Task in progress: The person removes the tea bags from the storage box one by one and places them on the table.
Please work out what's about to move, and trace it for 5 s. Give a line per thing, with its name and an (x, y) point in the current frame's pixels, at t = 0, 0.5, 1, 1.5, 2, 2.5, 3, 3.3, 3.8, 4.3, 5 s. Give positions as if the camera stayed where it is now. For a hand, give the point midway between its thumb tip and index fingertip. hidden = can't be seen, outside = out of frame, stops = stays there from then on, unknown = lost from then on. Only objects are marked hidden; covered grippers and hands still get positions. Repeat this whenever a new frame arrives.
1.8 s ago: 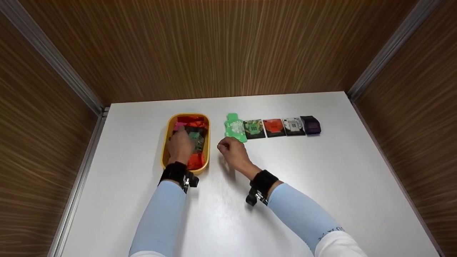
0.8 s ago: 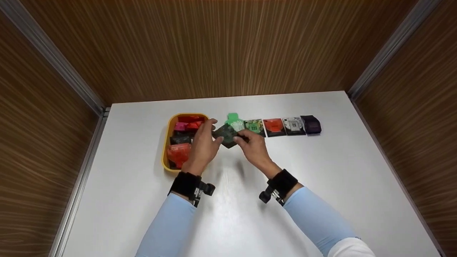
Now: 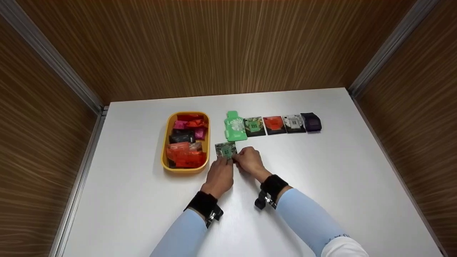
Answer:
shiny red sachet: (190, 160) (190, 160) (190, 160) (190, 160) (190, 160) (190, 160) (199, 160) (199, 152) (225, 147) (244, 146) (239, 150)
left hand: (234, 164) (229, 161) (230, 160) (224, 146) (194, 144) (195, 151) (195, 152) (198, 146) (227, 134) (236, 154) (238, 160)
right hand: (239, 157) (240, 154) (240, 153) (237, 147) (225, 145) (224, 149) (225, 150) (225, 145) (229, 143) (253, 148) (250, 155)

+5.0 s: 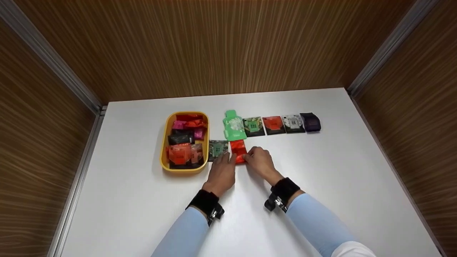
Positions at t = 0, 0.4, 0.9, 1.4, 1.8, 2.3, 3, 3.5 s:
orange-red and black tea bag: (179, 155) (179, 155) (179, 155) (179, 155) (183, 154) (187, 152) (189, 147) (220, 137)
left hand: (237, 160) (239, 161) (238, 159) (224, 143) (191, 137) (187, 146) (190, 145) (219, 136)
right hand: (249, 155) (249, 157) (250, 156) (250, 144) (234, 141) (212, 144) (213, 146) (222, 138)

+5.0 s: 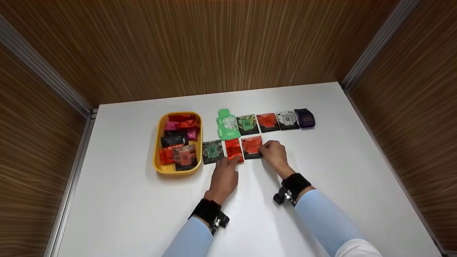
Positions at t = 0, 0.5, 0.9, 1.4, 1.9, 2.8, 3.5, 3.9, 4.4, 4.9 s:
pink and brown tea bag: (185, 157) (185, 157) (185, 157) (185, 157) (185, 157) (189, 157) (198, 141) (229, 144) (268, 138) (273, 144)
left hand: (241, 163) (238, 161) (239, 161) (235, 156) (189, 140) (188, 148) (199, 138) (230, 143) (241, 158) (250, 173)
right hand: (265, 148) (264, 148) (265, 147) (265, 144) (247, 141) (240, 147) (236, 141) (235, 144) (276, 134) (283, 138)

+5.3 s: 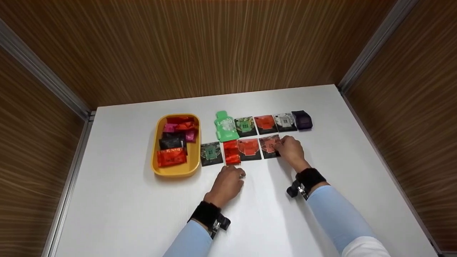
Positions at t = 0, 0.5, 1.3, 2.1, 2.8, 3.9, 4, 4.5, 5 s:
shiny red sachet: (171, 157) (171, 157) (171, 157) (178, 156) (180, 153) (234, 143) (236, 143) (277, 141) (288, 142)
left hand: (247, 177) (246, 177) (239, 165) (177, 148) (180, 149) (237, 142) (239, 144) (250, 158) (253, 171)
right hand: (281, 144) (282, 145) (270, 138) (231, 148) (231, 150) (245, 145) (248, 146) (286, 141) (300, 142)

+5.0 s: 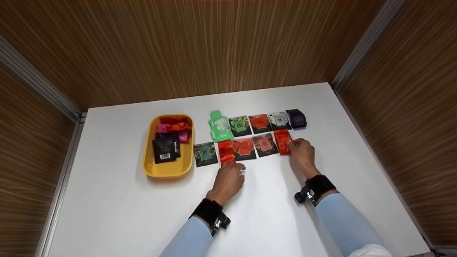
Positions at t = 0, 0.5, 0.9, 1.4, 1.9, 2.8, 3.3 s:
pink and brown tea bag with black back: (164, 151) (164, 151) (164, 151) (164, 151) hidden hidden (199, 130)
left hand: (247, 170) (246, 172) (244, 168) (215, 147) (173, 143) (173, 145) (198, 138)
right hand: (294, 141) (294, 142) (296, 138) (257, 128) (207, 134) (206, 141) (211, 130)

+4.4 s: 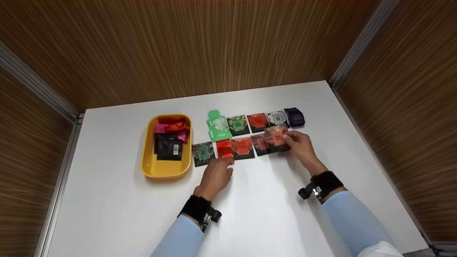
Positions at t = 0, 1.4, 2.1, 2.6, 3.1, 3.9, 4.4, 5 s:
pink and brown tea bag with black back: (277, 138) (297, 138) stops
pink and brown tea bag with black back: (170, 149) (170, 149) (170, 149) hidden hidden (173, 143) (186, 135) (213, 152)
left hand: (236, 165) (235, 175) (229, 163) (187, 142) (177, 138) (173, 141) (183, 131) (207, 158)
right hand: (286, 134) (309, 135) (282, 125) (221, 137) (194, 141) (201, 141) (200, 148) (225, 157)

